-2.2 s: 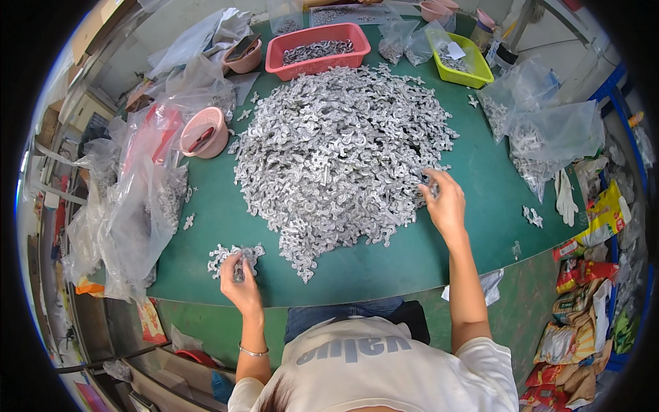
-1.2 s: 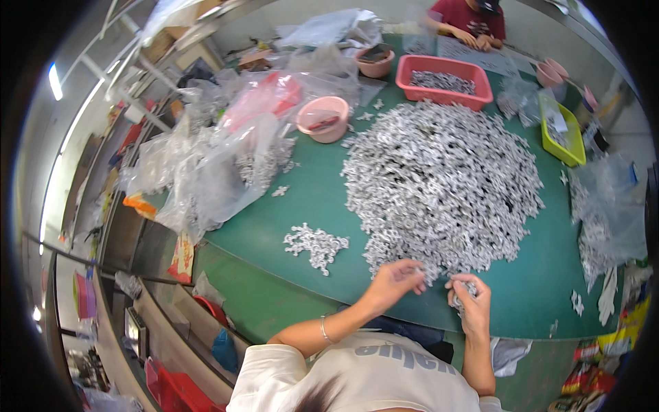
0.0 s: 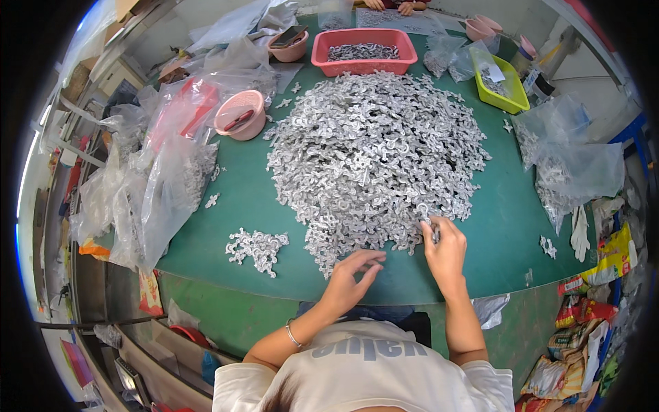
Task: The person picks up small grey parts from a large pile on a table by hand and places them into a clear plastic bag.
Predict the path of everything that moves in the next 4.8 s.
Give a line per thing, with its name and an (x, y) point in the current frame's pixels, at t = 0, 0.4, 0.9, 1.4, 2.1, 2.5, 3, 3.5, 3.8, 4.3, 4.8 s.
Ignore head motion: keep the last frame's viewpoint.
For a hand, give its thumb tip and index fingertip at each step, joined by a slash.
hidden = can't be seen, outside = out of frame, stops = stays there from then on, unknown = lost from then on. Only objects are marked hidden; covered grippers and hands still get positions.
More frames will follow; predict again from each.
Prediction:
handful of small grey parts: (436, 235) (446, 284) (450, 290) (440, 289) (442, 286) (438, 285) (440, 279) (557, 256) (568, 213) (482, 240) (478, 244)
small grey part: (424, 213) (411, 261) (409, 273) (408, 278) (407, 274) (406, 268) (408, 267) (563, 235) hidden hidden hidden
left hand: (376, 268)/(382, 256) (399, 274)/(401, 243) (398, 282)/(399, 260) (397, 267)/(394, 278) (392, 262)/(400, 269) (391, 256)/(399, 267) (397, 262)/(403, 265) (392, 275)/(399, 265) (394, 272)/(399, 262) (398, 282)/(403, 271) (404, 281)/(410, 265)
right hand: (425, 225)/(434, 222) (422, 277)/(427, 265) (422, 283)/(428, 269) (432, 273)/(425, 283) (428, 275)/(421, 279) (429, 271)/(422, 274) (425, 268)/(423, 268) (568, 245)/(564, 245) (574, 203)/(572, 207) (471, 242)/(473, 229) (461, 241)/(465, 231)

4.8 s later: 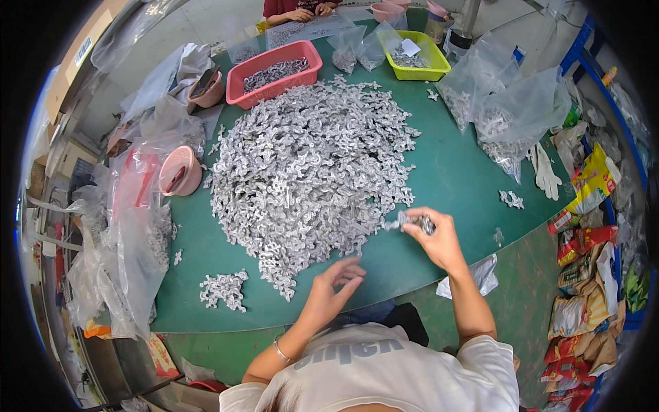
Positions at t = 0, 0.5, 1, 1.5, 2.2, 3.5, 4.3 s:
handful of small grey parts: (424, 225) (427, 260) (421, 265) (413, 231) hidden (404, 273) (401, 257)
small grey part: (396, 221) (386, 260) (387, 268) (265, 268) hidden hidden hidden
small grey part: hidden hidden hidden hidden (389, 217) (374, 276) (344, 266)
left hand: (358, 283)/(361, 265) (364, 269)/(367, 261) (361, 272)/(369, 270) (257, 277)/(260, 276) (265, 272)/(257, 261) (352, 279)/(360, 285) (323, 273)/(328, 276)
right hand: (405, 228)/(407, 217) (402, 261)/(399, 251) (403, 257)/(398, 257) (396, 231)/(401, 217) (388, 220)/(393, 216) (388, 261)/(386, 263) (380, 255)/(381, 252)

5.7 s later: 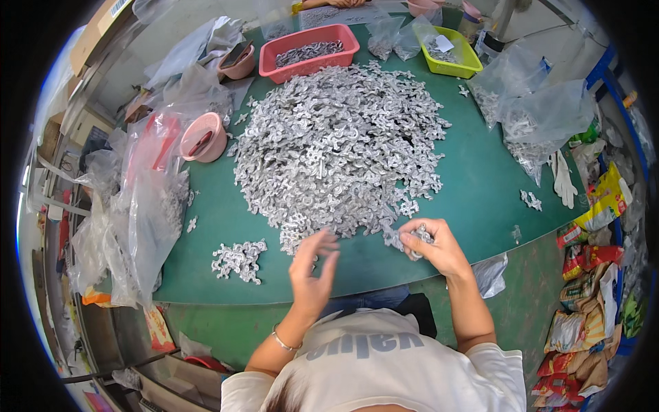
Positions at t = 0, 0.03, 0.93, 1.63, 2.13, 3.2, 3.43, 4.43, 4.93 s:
handful of small grey parts: (419, 241) (418, 245) (434, 259) (435, 229) (408, 221) (399, 231) (412, 239) (428, 256) (424, 259)
small grey part: (392, 237) (393, 241) (397, 261) (323, 250) (243, 258) hidden hidden hidden hidden
small grey part: hidden hidden hidden hidden hidden (385, 229) (388, 236) (395, 260) (395, 262)
left hand: (335, 255)/(330, 230) (345, 256)/(344, 229) (380, 273)/(379, 264) (308, 253)/(312, 253) (246, 253)/(236, 245) (351, 255)/(351, 243) (369, 258)/(368, 242) (371, 265)/(382, 265) (372, 264)/(384, 277)
right hand: (404, 236)/(401, 236) (402, 242)/(398, 242) (411, 258)/(411, 257) (414, 227)/(417, 225) (397, 219)/(402, 216) (389, 231)/(391, 221) (393, 237)/(394, 228) (407, 255)/(407, 253) (411, 247)/(411, 255)

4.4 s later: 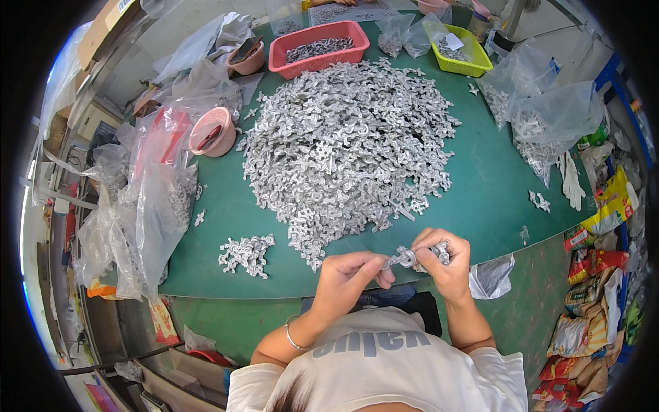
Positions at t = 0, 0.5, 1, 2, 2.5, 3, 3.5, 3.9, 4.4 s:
handful of small grey parts: (436, 254) (431, 257) (428, 260) (439, 234) (434, 239) (429, 251) (431, 259) (425, 263) (421, 262)
small grey part: hidden hidden hidden hidden (367, 208) (399, 247) (402, 255) (399, 254) (397, 251)
left hand: (378, 263)/(389, 262) (379, 261)/(390, 274) (382, 264)/(391, 276) (364, 245)/(361, 234) (369, 214)/(368, 207) (389, 251)/(394, 233) (388, 261)/(391, 251) (382, 253)/(388, 258) (381, 249)/(387, 257)
right hand: (414, 253)/(415, 251) (419, 245)/(418, 253) (418, 243)/(415, 249) (451, 210)/(441, 208) (426, 226)/(423, 219) (412, 250)/(409, 237) (418, 252)/(414, 250) (415, 251)/(410, 254) (415, 248)/(406, 252)

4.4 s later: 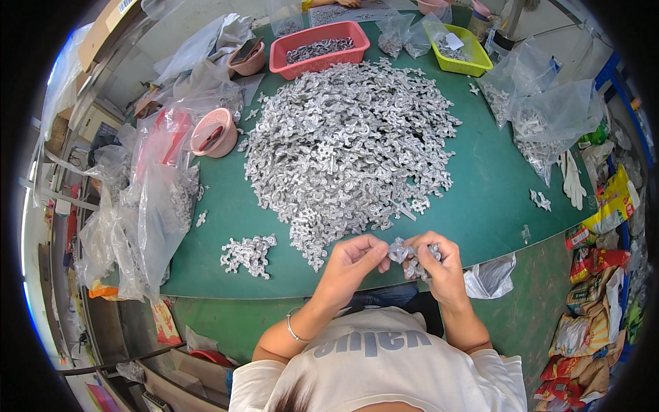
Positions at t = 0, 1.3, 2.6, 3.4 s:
handful of small grey parts: (422, 262) (435, 262) (420, 256) (443, 265)
left hand: (383, 248)/(389, 256) (396, 266)/(391, 235) (395, 250)/(398, 246) (333, 242)/(325, 220)
right hand: (417, 247)/(408, 251) (415, 261)/(417, 248) (417, 248)/(411, 239) (449, 255)/(443, 250)

